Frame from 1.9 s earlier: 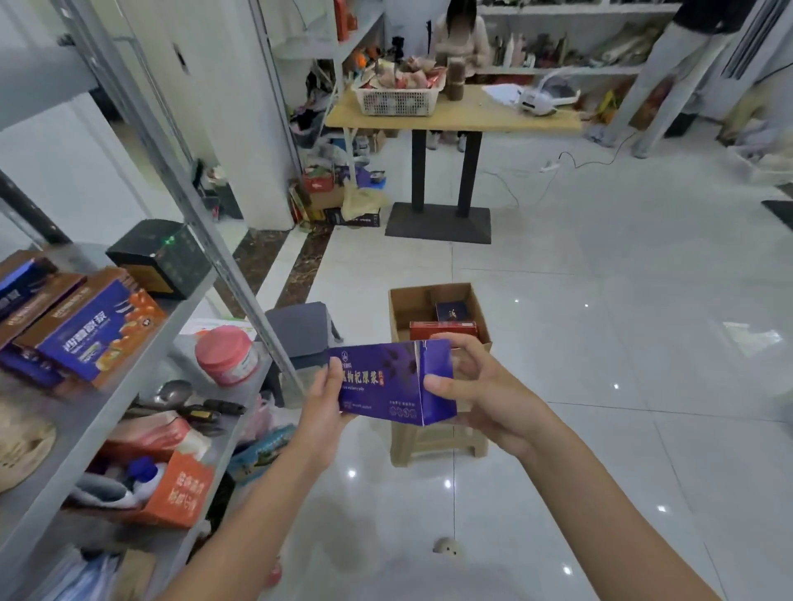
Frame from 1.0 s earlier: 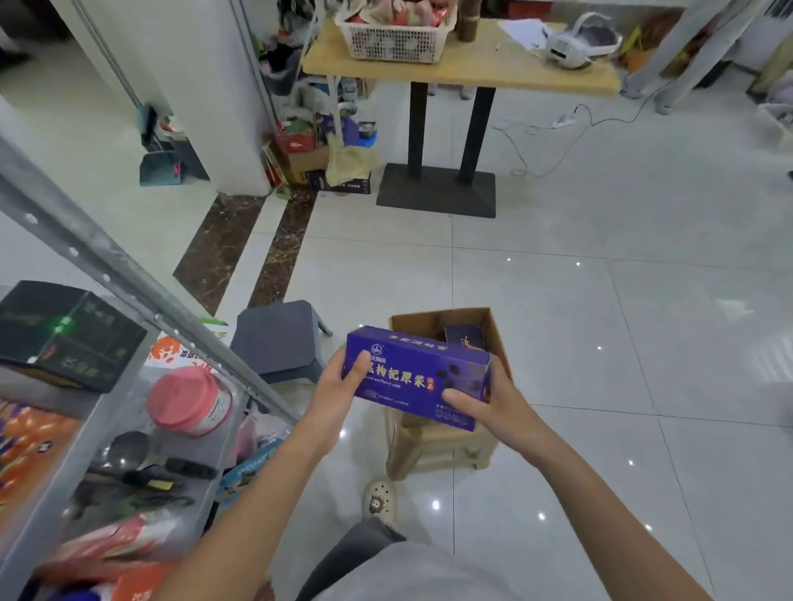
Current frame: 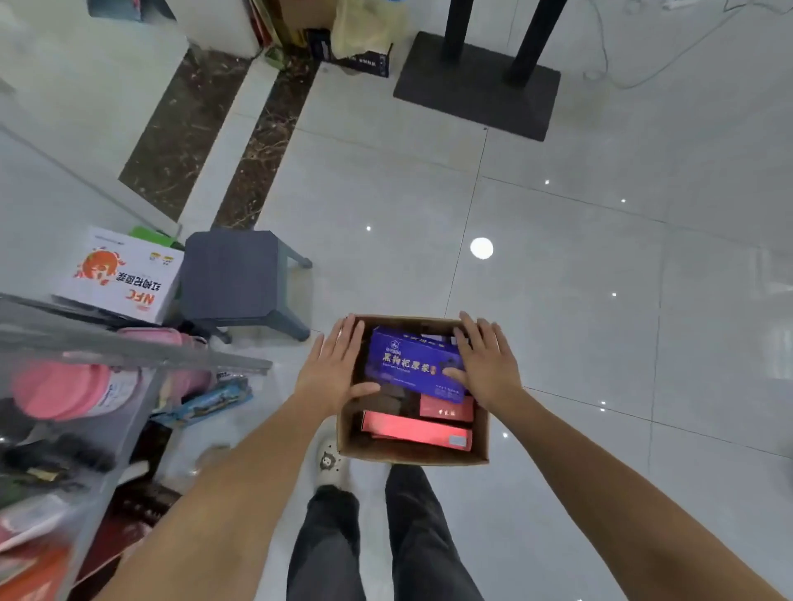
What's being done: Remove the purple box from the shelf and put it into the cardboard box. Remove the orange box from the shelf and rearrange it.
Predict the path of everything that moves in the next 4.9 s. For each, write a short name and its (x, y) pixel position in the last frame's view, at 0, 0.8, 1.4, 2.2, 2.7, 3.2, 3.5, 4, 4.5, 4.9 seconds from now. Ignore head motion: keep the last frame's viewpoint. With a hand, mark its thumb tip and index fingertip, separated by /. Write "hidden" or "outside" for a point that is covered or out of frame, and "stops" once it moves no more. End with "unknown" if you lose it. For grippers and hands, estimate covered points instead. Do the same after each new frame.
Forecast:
purple box: (416, 363) (377, 389) hidden hidden hidden hidden hidden hidden hidden hidden
left hand: (378, 381)/(356, 321) (239, 493)/(184, 448) unknown
right hand: (443, 367)/(454, 326) (383, 396)/(385, 338) unknown

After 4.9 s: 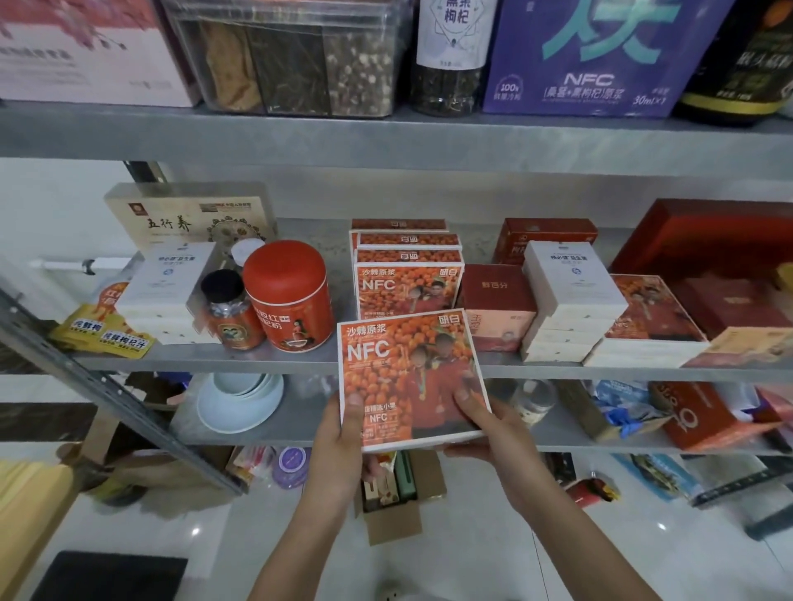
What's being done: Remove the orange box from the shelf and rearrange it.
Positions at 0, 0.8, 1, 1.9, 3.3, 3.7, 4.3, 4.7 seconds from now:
orange NFC box: (413, 379) (437, 411) (433, 420) (443, 401) (404, 361) (401, 347) stops
left hand: (355, 391)/(368, 401) (374, 410)/(381, 362) (372, 417)/(371, 380) (397, 415)/(381, 387) (405, 419)/(362, 346) (380, 381)/(355, 328) stops
right hand: (455, 392)/(444, 388) (465, 443)/(453, 380) (465, 459)/(452, 388) (481, 431)/(470, 386) (416, 402)/(454, 358) (438, 383)/(454, 360) (442, 287)/(448, 235) (457, 272)/(451, 231)

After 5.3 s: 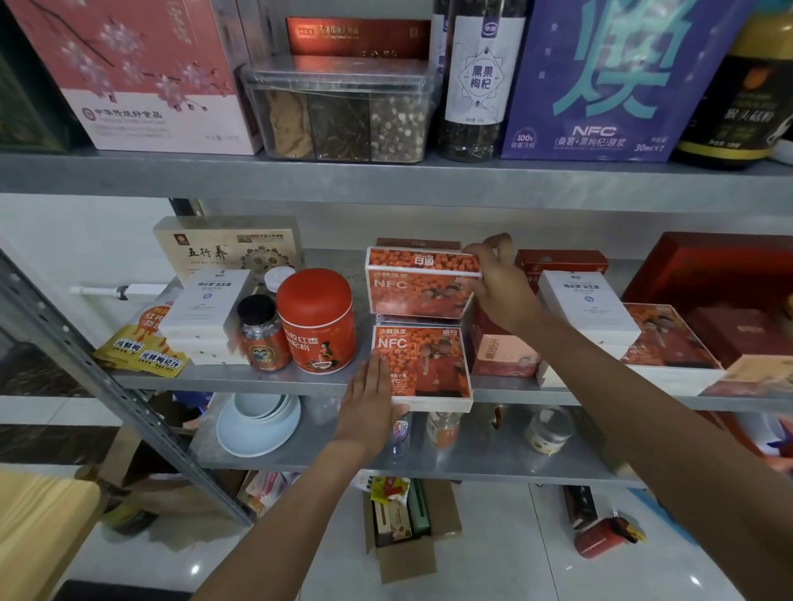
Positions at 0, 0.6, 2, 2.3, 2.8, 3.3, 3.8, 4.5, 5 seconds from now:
orange NFC box: (421, 281) (451, 341) (420, 341) (443, 355) (456, 344) (484, 346) (466, 365) (426, 355) (439, 364)
orange NFC box: (434, 271) (434, 271) (434, 271) (434, 271) (434, 271) (434, 271) (434, 271) (434, 271) (421, 283)
left hand: (403, 397)/(379, 351) (381, 321)/(395, 329) (413, 350)/(413, 329) (411, 351)/(413, 336) (398, 349)/(404, 344) (477, 342)/(469, 333) (401, 344)/(408, 339) (402, 366)/(392, 332) (401, 368)/(391, 334)
right hand: (467, 278)/(468, 248) (506, 310)/(499, 301) (440, 385)/(451, 338) (499, 372)/(478, 367) (494, 378)/(481, 350) (458, 402)/(489, 340) (458, 432)/(497, 344) (430, 403)/(455, 339) (452, 290)/(464, 252)

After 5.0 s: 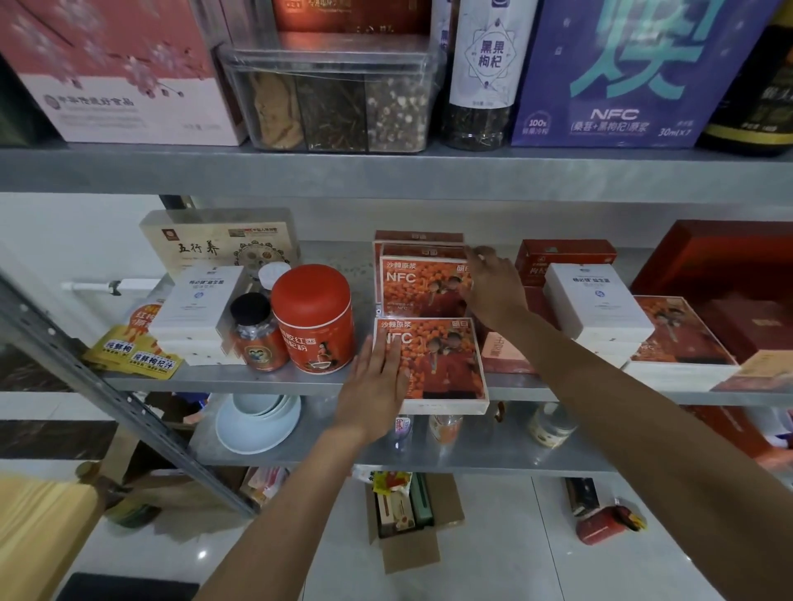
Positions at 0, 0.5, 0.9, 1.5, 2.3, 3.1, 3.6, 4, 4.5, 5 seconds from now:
orange NFC box: (425, 284) (434, 294) (486, 331) (502, 365) (586, 364) (536, 374) (462, 340) (447, 353) stops
orange NFC box: (419, 237) (419, 237) (419, 237) (419, 237) (419, 237) (419, 237) (419, 237) (419, 237) (419, 237) (415, 263)
left hand: (403, 367)/(392, 331) (403, 366)/(392, 333) (410, 344)/(378, 278) (400, 336)/(402, 341) (452, 371)/(445, 324) (472, 437)/(458, 362) (409, 357)/(401, 344) (410, 360)/(388, 305) (434, 361)/(416, 318) (434, 359)/(415, 318)
right hand: (456, 284)/(468, 243) (459, 291)/(470, 274) (511, 340)/(525, 312) (510, 366)/(506, 324) (524, 345)/(507, 346) (486, 344)/(501, 331) (475, 360)/(484, 348) (463, 367)/(502, 346) (468, 277)/(461, 222) (462, 272)/(456, 246)

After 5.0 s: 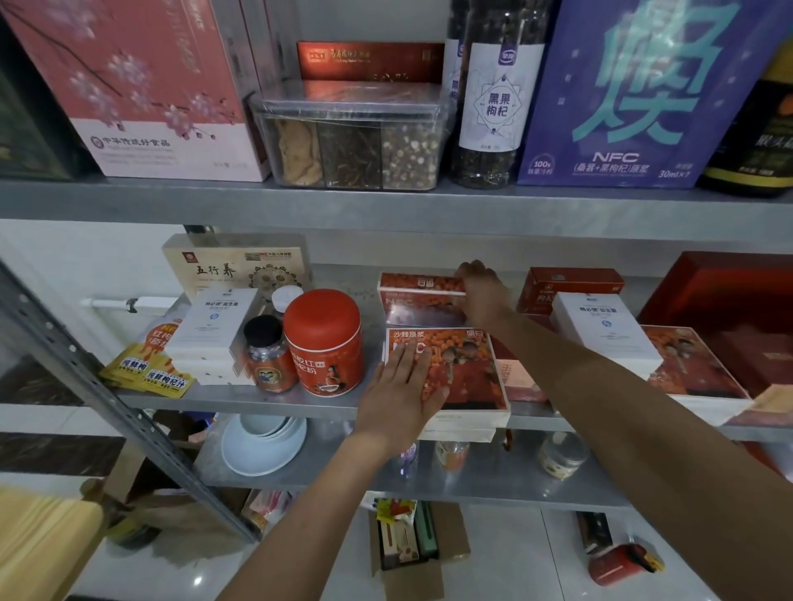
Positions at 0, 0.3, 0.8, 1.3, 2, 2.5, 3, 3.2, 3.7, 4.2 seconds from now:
orange NFC box: (424, 297) (439, 295) (533, 331) (578, 405) (488, 389) (510, 367) (523, 408) (519, 406) (482, 391) (453, 361)
left hand: (441, 385)/(423, 343) (440, 383)/(422, 341) (431, 355)/(390, 280) (451, 366)/(447, 345) (466, 461)/(480, 383) (498, 427)/(484, 379) (434, 397)/(451, 383) (509, 434)/(499, 372) (437, 379)/(444, 368) (387, 351)/(404, 356)
right hand: (470, 298)/(465, 273) (484, 305)/(476, 276) (566, 336)/(574, 306) (589, 342)/(607, 289) (520, 409)/(519, 386) (524, 414)/(500, 381) (550, 407)/(553, 369) (538, 398)/(551, 359) (496, 417)/(525, 346) (468, 367)/(503, 347)

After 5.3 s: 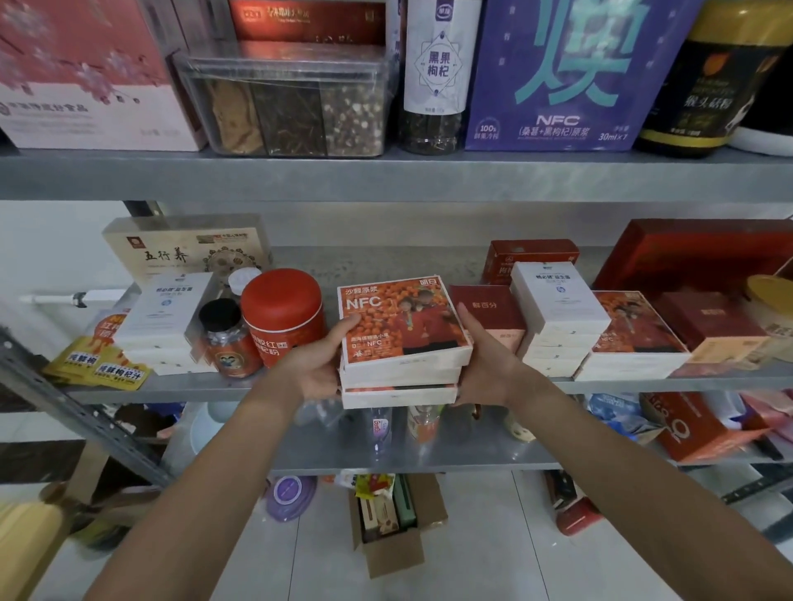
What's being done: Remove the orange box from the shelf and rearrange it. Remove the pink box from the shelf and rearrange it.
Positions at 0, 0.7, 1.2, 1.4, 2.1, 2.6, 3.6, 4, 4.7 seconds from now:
orange NFC box: (399, 397) (387, 275) (388, 257) stops
orange NFC box: (401, 382) (389, 293) (390, 273) stops
orange NFC box: (404, 369) (386, 307) (387, 290) (386, 290) (393, 285) stops
orange NFC box: (403, 322) (386, 363) (387, 346) (386, 339) (394, 335) (386, 335) stops
pink and dark red box: (489, 317) (489, 317) (489, 317) (489, 317) (489, 317) (486, 320) (494, 362) (520, 370) (493, 403)
left hand: (368, 321)/(381, 341) (356, 394)/(360, 348) (352, 378)/(343, 320) (352, 367)/(348, 316) (385, 342)/(389, 278) (380, 338)/(385, 279) (413, 331)/(399, 269) (509, 392)/(461, 282) (486, 394)/(441, 345)
right hand: (447, 305)/(408, 333) (427, 398)/(424, 327) (425, 381)/(424, 311) (416, 371)/(422, 323) (402, 367)/(417, 335) (454, 345)/(481, 297) (481, 348)/(509, 331) (487, 350)/(514, 313) (485, 392)/(529, 337)

